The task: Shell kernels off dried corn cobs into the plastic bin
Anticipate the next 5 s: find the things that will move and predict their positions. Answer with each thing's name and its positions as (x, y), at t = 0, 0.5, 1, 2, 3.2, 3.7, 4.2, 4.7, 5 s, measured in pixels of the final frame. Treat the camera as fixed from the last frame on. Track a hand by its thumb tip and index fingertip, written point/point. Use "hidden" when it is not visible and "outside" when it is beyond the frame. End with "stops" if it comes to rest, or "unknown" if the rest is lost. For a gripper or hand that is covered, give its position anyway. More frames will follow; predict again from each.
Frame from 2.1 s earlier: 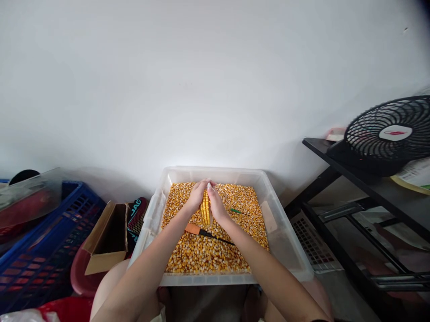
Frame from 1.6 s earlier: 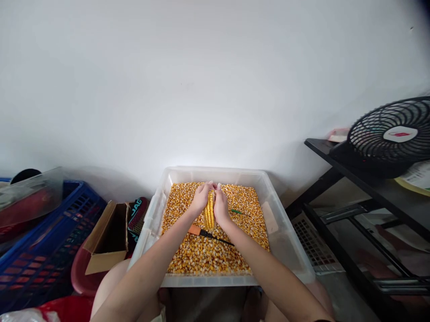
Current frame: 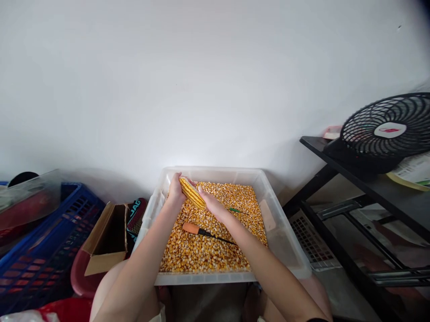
dried yellow corn cob: (192, 193) (192, 193) (192, 192) (193, 195) (199, 203) stops
left hand: (181, 173)/(184, 177) (186, 173)/(189, 178) (185, 173)/(188, 177) (189, 174)/(192, 178) (200, 182)/(201, 186) (202, 183)/(204, 186) (204, 186)/(208, 187) (204, 184)/(208, 187) (206, 183)/(209, 186)
right hand: (199, 189)/(192, 195) (197, 192)/(193, 197) (197, 192)/(191, 201) (195, 195)/(196, 203) (197, 194)/(199, 207) (198, 193)/(199, 205) (202, 194)/(198, 206) (199, 193)/(196, 201) (203, 192)/(199, 205)

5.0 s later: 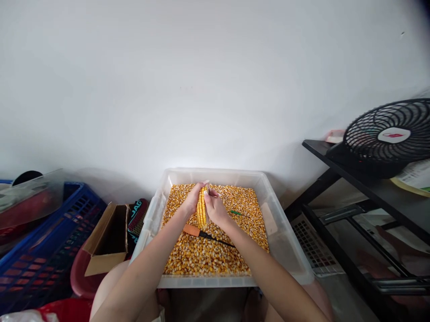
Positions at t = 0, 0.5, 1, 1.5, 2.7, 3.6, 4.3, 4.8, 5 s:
left hand: (208, 184)/(212, 188) (208, 184)/(211, 184) (209, 189)/(209, 194) (211, 184)/(217, 190) (205, 184)/(207, 193) (205, 184)/(206, 188) (201, 180)/(208, 182) (203, 180)/(204, 184) (202, 182)/(202, 185)
right hand: (205, 194)/(201, 207) (207, 191)/(205, 206) (207, 193)/(202, 203) (208, 189)/(204, 199) (209, 188)/(202, 198) (206, 192)/(197, 193) (205, 190)/(202, 194) (202, 193)/(199, 193) (204, 192)/(200, 200)

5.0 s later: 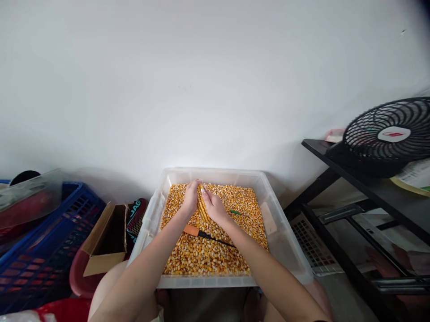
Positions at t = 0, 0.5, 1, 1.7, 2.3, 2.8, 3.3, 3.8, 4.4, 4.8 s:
dried yellow corn cob: (203, 203) (203, 203) (205, 206) (207, 206) (208, 206) (201, 203) (198, 201) (195, 197) (195, 199) (190, 198)
left hand: (200, 182)/(200, 185) (200, 182)/(201, 184) (203, 184)/(203, 191) (205, 184)/(205, 191) (206, 183)/(206, 193) (195, 179)/(199, 184) unknown
right hand: (203, 192)/(199, 200) (206, 189)/(206, 202) (205, 190)/(200, 198) (210, 187)/(207, 202) (206, 186)/(198, 189) (199, 192)/(193, 191) (199, 193)/(194, 201) (200, 190)/(193, 196) (201, 191)/(192, 202) (192, 202)/(188, 202)

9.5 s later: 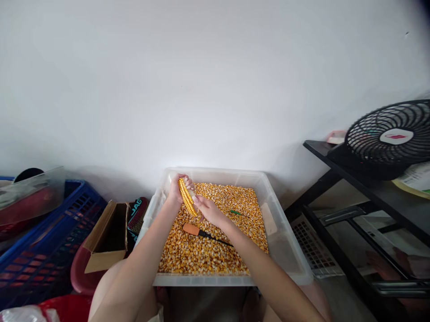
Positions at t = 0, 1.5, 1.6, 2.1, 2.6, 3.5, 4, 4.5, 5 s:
dried yellow corn cob: (189, 198) (193, 194) (197, 189) (218, 198) (218, 202) (223, 197) (226, 202) (222, 201) (219, 204)
left hand: (187, 176)/(184, 182) (184, 175)/(183, 180) (185, 175)/(185, 177) (222, 196)/(218, 196) (224, 195)/(224, 201) (225, 195)/(224, 199) (229, 197)/(229, 201) (221, 188)/(224, 202) (212, 187)/(216, 201)
right hand: (193, 201)/(189, 201) (204, 190)/(195, 199) (213, 184)/(206, 189) (229, 181)/(227, 187) (227, 183)/(226, 189) (234, 181)/(233, 187) (234, 183)/(234, 190) (233, 183)/(232, 187) (226, 183)/(227, 186)

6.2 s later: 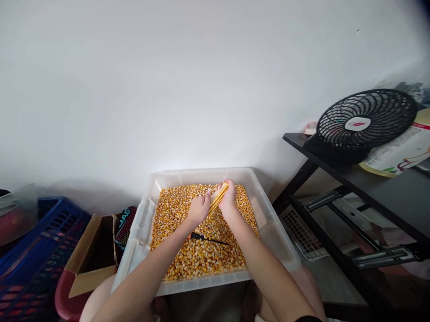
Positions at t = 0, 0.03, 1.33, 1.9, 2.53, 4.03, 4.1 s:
dried yellow corn cob: (217, 198) (217, 198) (226, 193) (227, 193) (227, 193) (210, 197) (209, 197)
left hand: (210, 192)/(208, 208) (210, 192)/(208, 208) (221, 200)/(220, 203) (219, 199)/(219, 204) (217, 194)/(222, 209) (212, 188)/(217, 189) unknown
right hand: (227, 177)/(225, 186) (227, 177)/(225, 185) (237, 175)/(236, 182) (238, 178)/(237, 184) (240, 183)/(237, 186) (217, 173)/(215, 179) (212, 175)/(209, 178)

